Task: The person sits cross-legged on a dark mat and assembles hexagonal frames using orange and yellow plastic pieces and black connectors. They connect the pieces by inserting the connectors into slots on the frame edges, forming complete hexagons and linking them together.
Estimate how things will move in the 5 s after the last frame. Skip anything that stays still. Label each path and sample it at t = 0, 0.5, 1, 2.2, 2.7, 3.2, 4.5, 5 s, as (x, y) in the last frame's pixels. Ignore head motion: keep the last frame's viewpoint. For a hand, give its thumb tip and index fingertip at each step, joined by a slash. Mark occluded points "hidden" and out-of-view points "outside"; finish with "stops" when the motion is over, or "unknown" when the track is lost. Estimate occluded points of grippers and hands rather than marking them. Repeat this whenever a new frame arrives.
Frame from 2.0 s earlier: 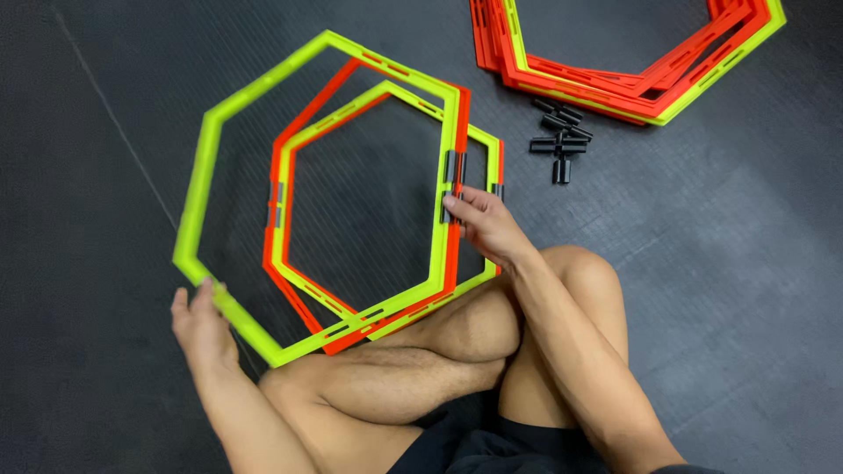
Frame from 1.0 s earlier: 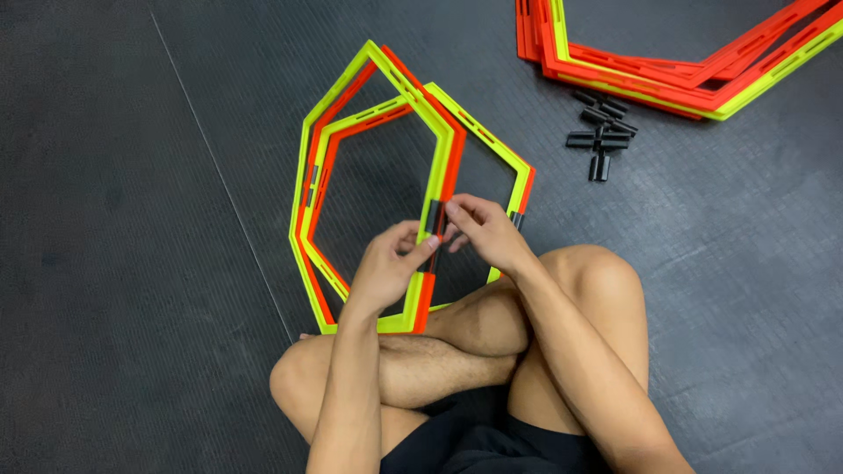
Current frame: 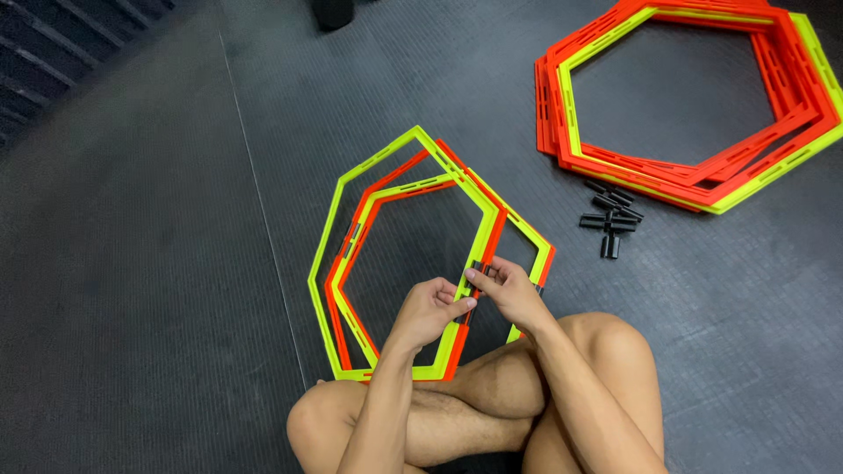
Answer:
yellow hexagonal frame: (402, 261) (302, 252) (342, 262) (248, 297) (286, 286) (294, 290) (389, 294) (653, 407)
orange hexagonal frame: (414, 263) (416, 269) (408, 270) (380, 269) (384, 272) stops
left hand: (474, 305)/(462, 299) (477, 301)/(462, 297) (469, 305)/(455, 306) (432, 317)/(428, 325) (441, 317)/(434, 318) (443, 324)/(451, 320) (450, 321)/(448, 310) (491, 438)/(483, 391)
right hand: (464, 272)/(466, 270) (472, 268)/(472, 268) (464, 275)/(463, 273) (438, 296)/(454, 304) (441, 294)/(441, 297) (441, 295)/(443, 297) (448, 293)/(458, 305) (455, 292)/(458, 299)

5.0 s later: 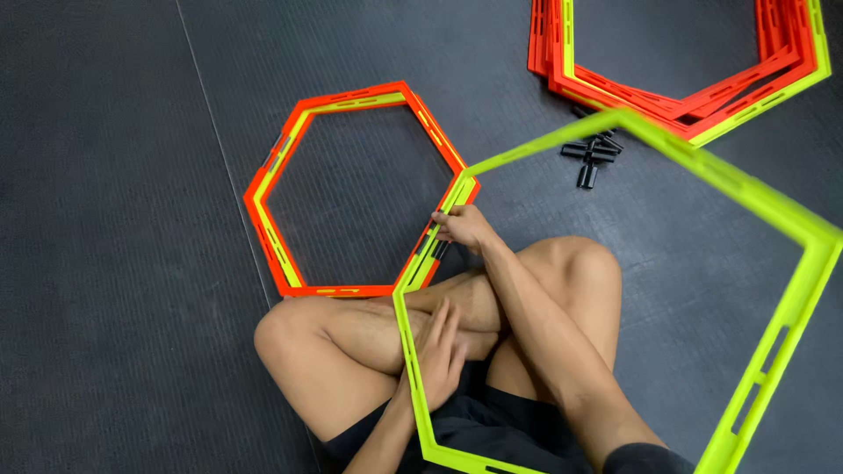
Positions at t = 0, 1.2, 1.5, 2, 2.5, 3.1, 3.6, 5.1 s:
yellow hexagonal frame: (606, 323) (596, 265) (589, 261) (590, 268) (584, 264) (588, 271) (590, 258) (583, 243)
orange hexagonal frame: (358, 192) (334, 174) (333, 175) (338, 180) (337, 176) (340, 177) (338, 174) (325, 191)
left hand: (464, 347)/(458, 306) (420, 209)/(424, 220) (417, 212)/(425, 225) (422, 217)/(427, 236) (415, 210)/(423, 232) (419, 214)/(421, 233) (414, 211)/(428, 217) (439, 232)/(441, 227)
right hand: (432, 214)/(434, 221) (433, 189)/(435, 196) (426, 199)/(439, 198) (424, 202)/(433, 217) (429, 199)/(435, 210) (430, 203)/(435, 216) (435, 197)/(436, 206) (431, 200)/(440, 205)

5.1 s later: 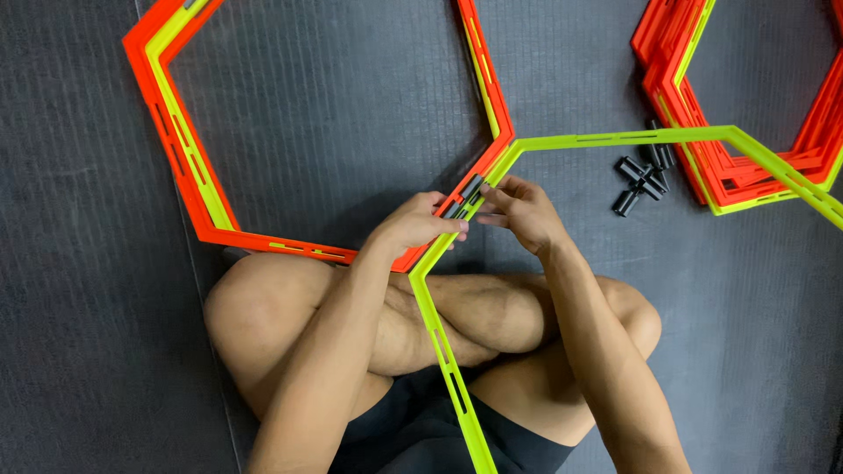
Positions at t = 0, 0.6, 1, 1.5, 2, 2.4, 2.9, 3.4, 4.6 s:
yellow hexagonal frame: (652, 329) (651, 325) (655, 322) (600, 216) (336, 121) (290, 93) (296, 99) (312, 92) (712, 339)
orange hexagonal frame: (319, 99) (311, 93) (307, 94) (307, 95) (329, 103) (346, 103) (358, 101) (374, 90) (411, 183)
left hand: (471, 230)/(462, 211) (465, 233)/(448, 189) (462, 224)/(446, 189) (457, 216)/(446, 187) (465, 228)/(462, 199) (468, 225)/(468, 200) (468, 227)/(472, 199) (461, 204)/(464, 191) (471, 383)/(498, 369)
right hand: (475, 185)/(478, 189) (468, 185)/(478, 185) (470, 183)/(483, 188) (481, 199)/(489, 175) (477, 202)/(487, 200) (489, 201)/(495, 204) (482, 206)/(491, 202) (489, 207)/(500, 203) (786, 319)/(729, 285)

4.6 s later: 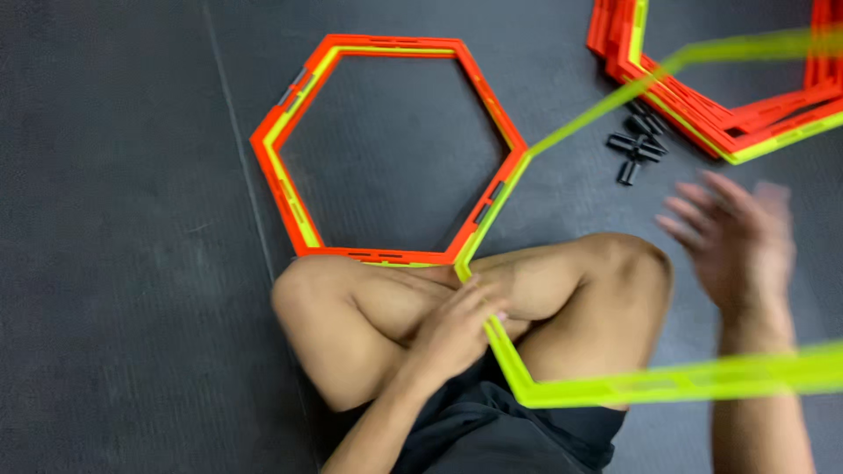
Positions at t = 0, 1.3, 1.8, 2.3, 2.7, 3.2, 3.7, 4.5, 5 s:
yellow hexagonal frame: (685, 224) hidden (698, 319) (683, 329) (685, 306) (709, 277) (689, 253) (636, 255) (639, 230)
orange hexagonal frame: (389, 147) (389, 147) (365, 138) (366, 119) (354, 110) (361, 124) (352, 131) (374, 118) (405, 107)
left hand: (483, 322)/(505, 305) (466, 171)/(465, 175) (502, 155)/(518, 161) (516, 146)/(532, 165) (518, 136)/(531, 146) (524, 143)/(526, 145) (511, 142)/(513, 146) (502, 152)/(510, 151) (498, 150)/(503, 146)

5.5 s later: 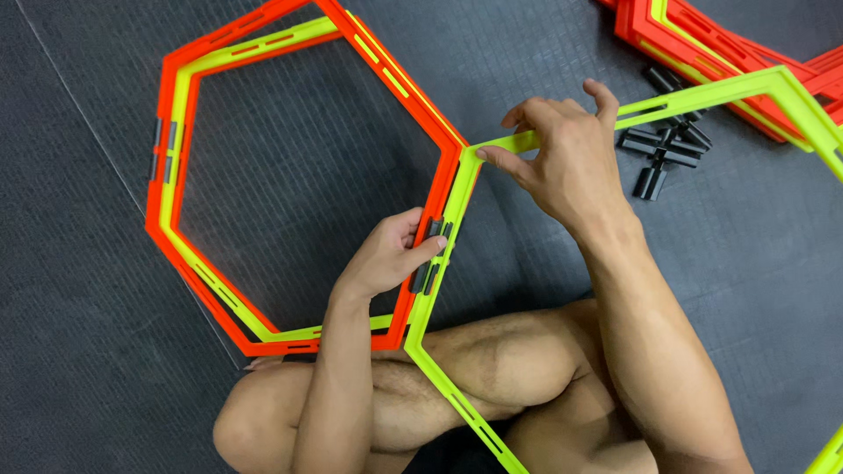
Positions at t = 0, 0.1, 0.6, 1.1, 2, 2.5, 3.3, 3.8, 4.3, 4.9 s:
yellow hexagonal frame: (652, 316) (652, 312) (657, 307) (639, 285) (641, 299) (639, 294) (667, 290) (677, 276) (668, 274) (691, 268)
orange hexagonal frame: (304, 182) (303, 182) (302, 182) (300, 202) (270, 163) (261, 165) (269, 157) (276, 154) (287, 156) (285, 159)
left hand: (446, 241)/(451, 233) (443, 239)/(450, 227) (445, 241)/(438, 238) (441, 237)/(455, 228) (423, 212)/(423, 188) (418, 207)/(412, 184) (436, 222)/(425, 172) (457, 222)/(424, 168) (449, 205)/(436, 179) (455, 205)/(443, 178)
right hand: (481, 156)/(507, 130) (478, 151)/(508, 131) (479, 157)/(504, 134) (478, 159)/(503, 137) (475, 176)/(484, 160) (426, 199)/(427, 192) (434, 194)/(446, 189) (444, 184)/(458, 180) (448, 184)/(461, 182) (461, 187)/(458, 182)

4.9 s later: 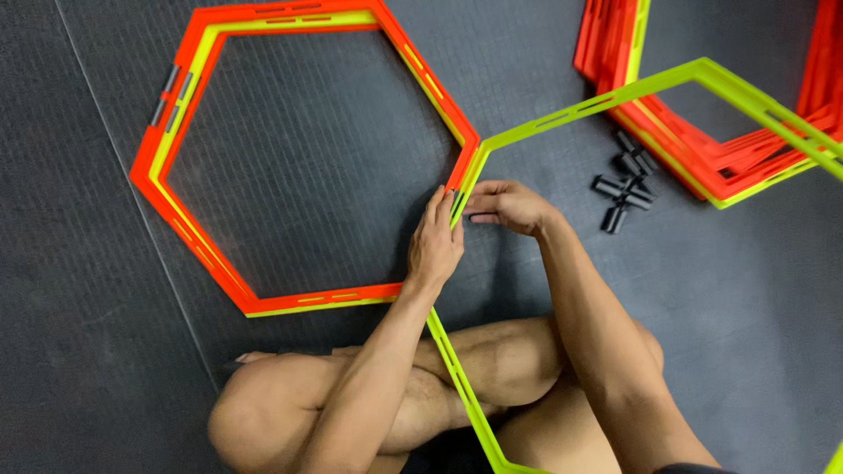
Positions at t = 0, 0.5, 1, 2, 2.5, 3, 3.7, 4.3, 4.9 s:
yellow hexagonal frame: (652, 283) (676, 291) (545, 217) (274, 175) (254, 165) (263, 152) (253, 164) (259, 183) (282, 201)
orange hexagonal frame: (306, 155) (297, 170) (298, 180) (341, 163) (338, 164) (339, 161) (310, 164) (294, 173) (303, 188)
left hand: (457, 219)/(451, 194) (460, 224)/(453, 199) (456, 228)/(449, 219) (463, 221)/(453, 205) (455, 224)/(445, 204) (389, 200)/(389, 190) (92, 209)/(85, 193) (95, 197)/(106, 202) (107, 198)/(120, 199)
right hand: (465, 204)/(460, 200) (569, 115)/(597, 120) unknown

